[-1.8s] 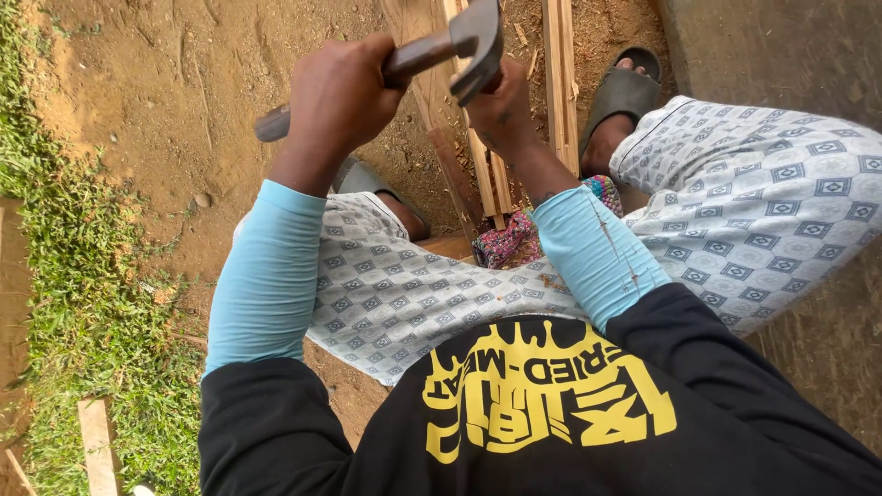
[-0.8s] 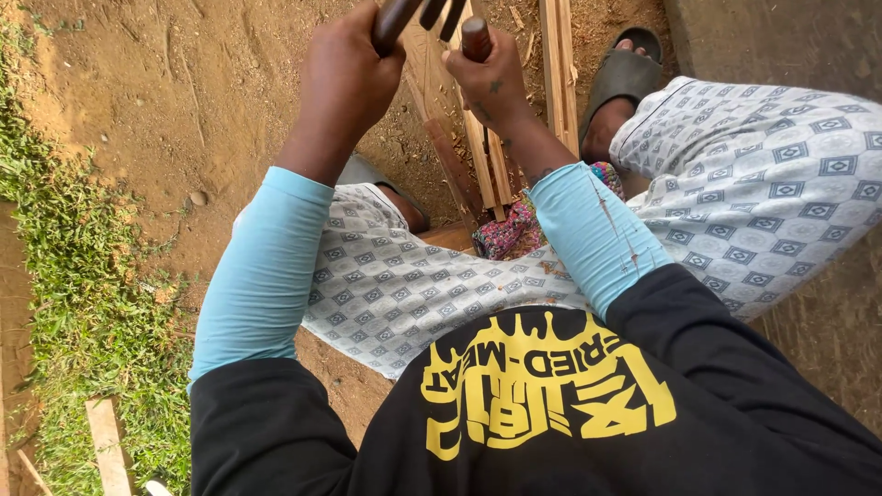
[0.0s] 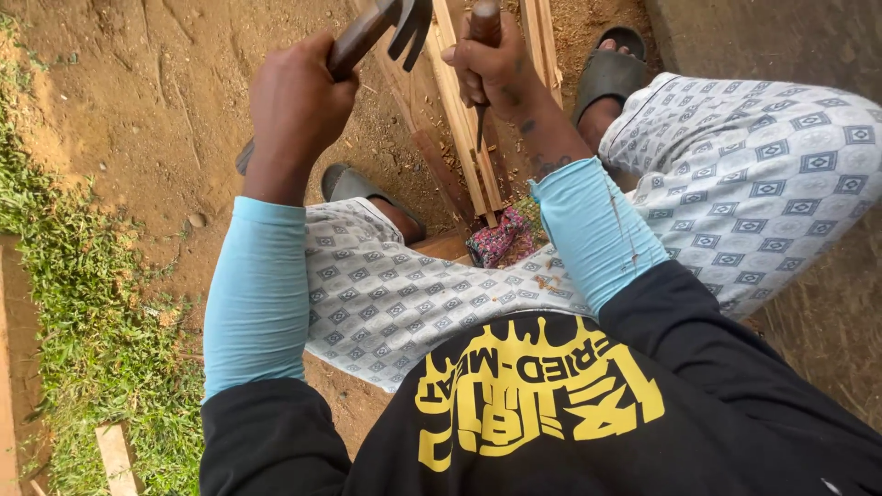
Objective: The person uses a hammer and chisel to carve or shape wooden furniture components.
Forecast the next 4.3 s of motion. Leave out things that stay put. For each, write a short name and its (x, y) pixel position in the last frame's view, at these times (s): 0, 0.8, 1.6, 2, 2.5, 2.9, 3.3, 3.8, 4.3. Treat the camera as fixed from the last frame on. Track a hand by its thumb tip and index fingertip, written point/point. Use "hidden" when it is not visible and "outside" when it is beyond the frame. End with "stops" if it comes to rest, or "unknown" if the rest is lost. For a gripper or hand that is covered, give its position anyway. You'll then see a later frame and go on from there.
claw hammer: (338, 62) (356, 75) (379, 109) (351, 80) (366, 46) (340, 61) (331, 66) (338, 66) (361, 80)
narrow chisel with dark red handle: (482, 69) (481, 99) (464, 112) (457, 91) (448, 65) (480, 120) (487, 95) (479, 104) (464, 105)
left hand: (352, 65)/(335, 64) (371, 82)/(349, 82) (386, 103)/(372, 107) (363, 85)/(349, 85) (371, 63)/(363, 57) (352, 72)/(341, 61) (339, 74)/(328, 65) (345, 73)/(336, 67) (370, 90)/(358, 89)
right hand: (447, 51)/(472, 56) (449, 88)/(461, 92) (435, 94)/(446, 106) (424, 75)/(436, 78) (424, 65)/(433, 65) (462, 121)/(480, 113) (454, 87)/(477, 87) (442, 97)/(463, 101) (428, 91)/(432, 89)

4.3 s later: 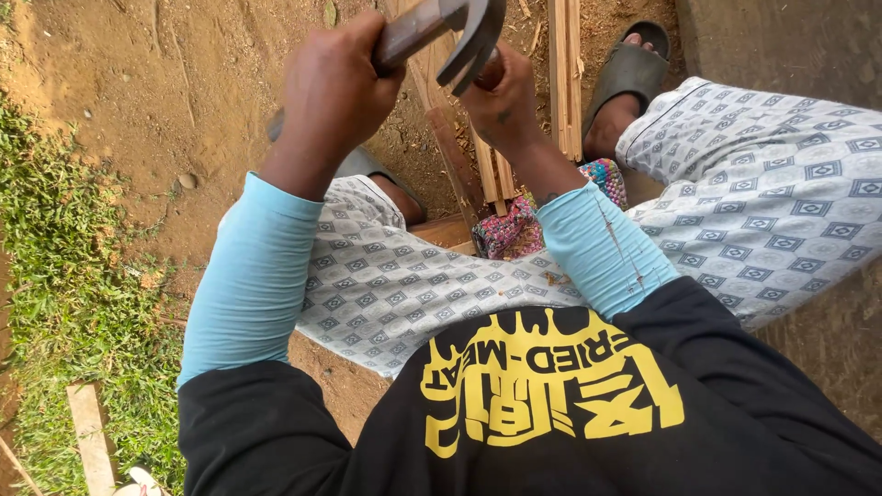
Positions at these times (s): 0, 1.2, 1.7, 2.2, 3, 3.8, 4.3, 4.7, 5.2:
claw hammer: (389, 45) outside outside outside (277, 27) (310, 20) (313, 25) (321, 26) (324, 25)
narrow chisel with dark red handle: (491, 85) outside stops
wide chisel with light wooden handle: hidden hidden hidden hidden (458, 57) outside (468, 59) (461, 69) (461, 68)
left hand: (396, 58)/(384, 55) outside outside/(213, 2) outside (297, 25)/(277, 36) (330, 20)/(304, 28) (333, 27)/(307, 33) (336, 33)/(311, 41) (341, 32)/(315, 43)
right hand: (454, 66)/(459, 65) outside outside unknown

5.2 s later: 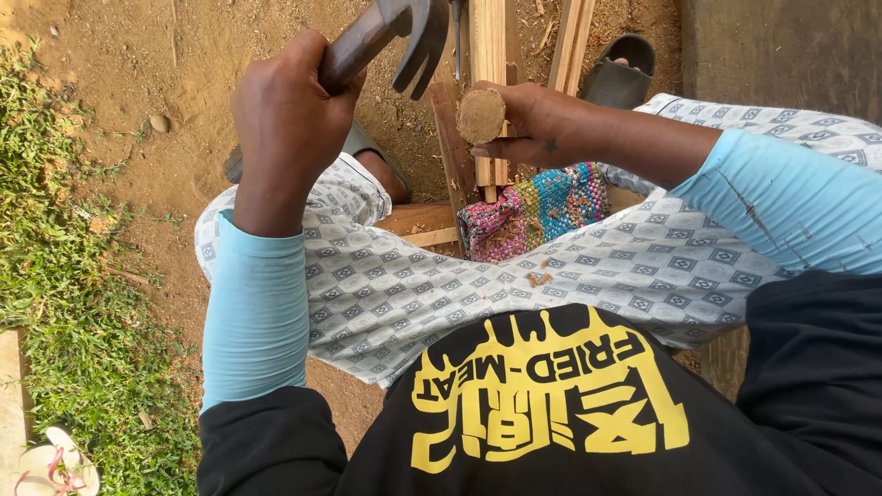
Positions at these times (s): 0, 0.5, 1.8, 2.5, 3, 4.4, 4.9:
claw hammer: (345, 61) (344, 61) (443, 119) (425, 129) (434, 118) (429, 127) (432, 119)
left hand: (362, 70)/(332, 79) (364, 69)/(332, 79) (443, 125)/(420, 113) (416, 126)/(403, 125) (429, 122)/(408, 119) stops
right hand: (478, 155)/(470, 127) (478, 152)/(476, 132) (501, 154)/(481, 123) (507, 159)/(500, 141) (501, 160)/(485, 129) (496, 157)/(481, 130) (498, 152)/(484, 127)

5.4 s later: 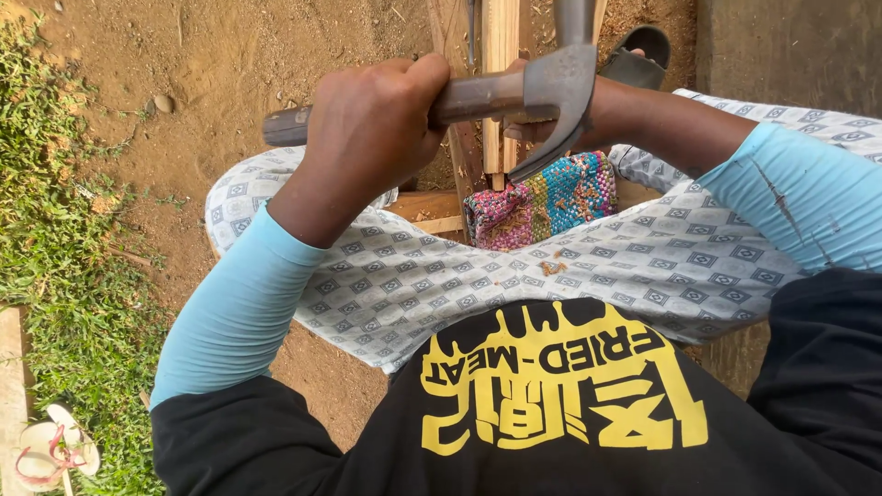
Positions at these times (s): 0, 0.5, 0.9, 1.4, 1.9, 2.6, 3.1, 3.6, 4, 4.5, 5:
claw hammer: (444, 102) (438, 110) (443, 109) (440, 73) (398, 63) (423, 97) (437, 121) (394, 75) (398, 65) (383, 72) (382, 72)
wide chisel with light wooden handle: hidden hidden hidden (510, 78) (520, 99) hidden hidden (590, 31) (577, 98) (581, 111) (568, 113)
left hand: (443, 105)/(426, 99) (443, 104)/(427, 100) (443, 107)/(429, 98) (449, 88)/(424, 81) (407, 66)/(381, 69) (423, 100)/(400, 95) (436, 119)/(425, 111) (409, 88)/(381, 91) (418, 74)/(382, 92) (417, 84)/(379, 97) (409, 81)/(380, 97)
right hand: (510, 140)/(493, 110) (511, 140)/(487, 114) (512, 137)/(494, 111) (496, 103)/(483, 85) (502, 142)/(485, 122) (512, 155)/(501, 138) (509, 151)/(495, 126) (546, 40)/(566, 40) (536, 121)/(554, 83) (541, 129)/(547, 108) (532, 132)/(536, 108)

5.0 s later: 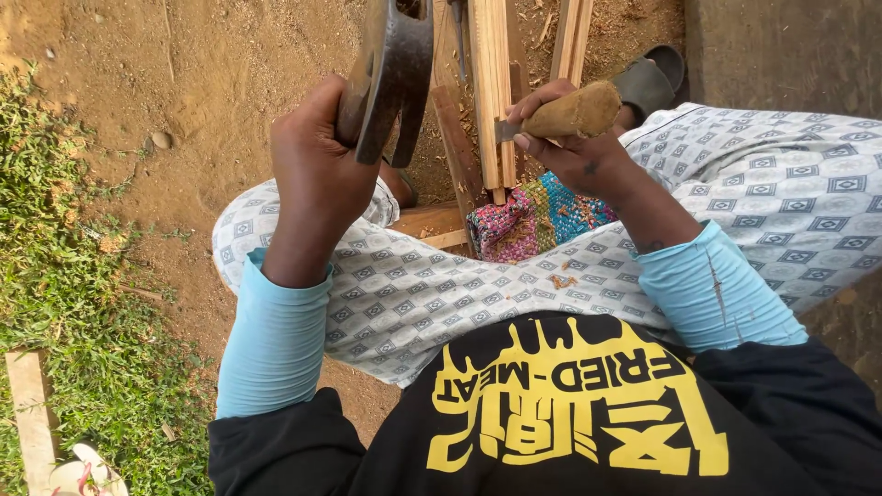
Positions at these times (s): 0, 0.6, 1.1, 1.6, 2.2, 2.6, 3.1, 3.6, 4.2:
claw hammer: (365, 99) (382, 104) (418, 137) (430, 134) (428, 136) stops
left hand: (391, 104)/(365, 123) (410, 112)/(379, 126) (417, 143)/(401, 138) (425, 134)/(406, 137) (426, 132)/(407, 134) (428, 131)/(408, 134) (424, 134)/(405, 134) (425, 134)/(402, 130) (426, 141)/(408, 135)
right hand: (520, 139)/(522, 116) (503, 143)/(504, 123) (492, 155)/(492, 130) (491, 154)/(494, 130) (494, 152)/(493, 128) (491, 153)/(494, 134) (494, 149)/(492, 126) (522, 146)/(512, 128) (515, 150)/(511, 138)

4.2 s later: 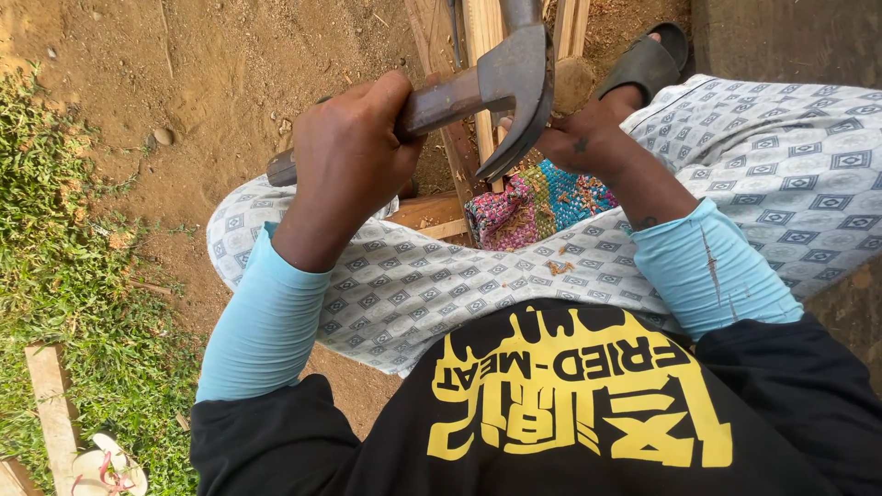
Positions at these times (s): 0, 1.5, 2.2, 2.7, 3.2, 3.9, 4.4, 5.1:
claw hammer: (418, 112) (420, 121) (429, 133) (431, 128) (432, 133) (428, 130) stops
wide chisel with light wooden handle: (560, 94) (561, 115) hidden hidden hidden hidden hidden hidden
left hand: (420, 122)/(401, 116) (422, 129)/(405, 124) (428, 131)/(413, 130) (428, 130)/(412, 126) (432, 129)/(416, 125) (424, 122)/(408, 127) stops
right hand: (514, 132)/(510, 120) (517, 149)/(509, 125) (497, 147)/(496, 113) (488, 147)/(484, 117) (487, 149)/(484, 118) (485, 143)/(488, 117) (494, 152)/(491, 125) (495, 146)/(490, 119)

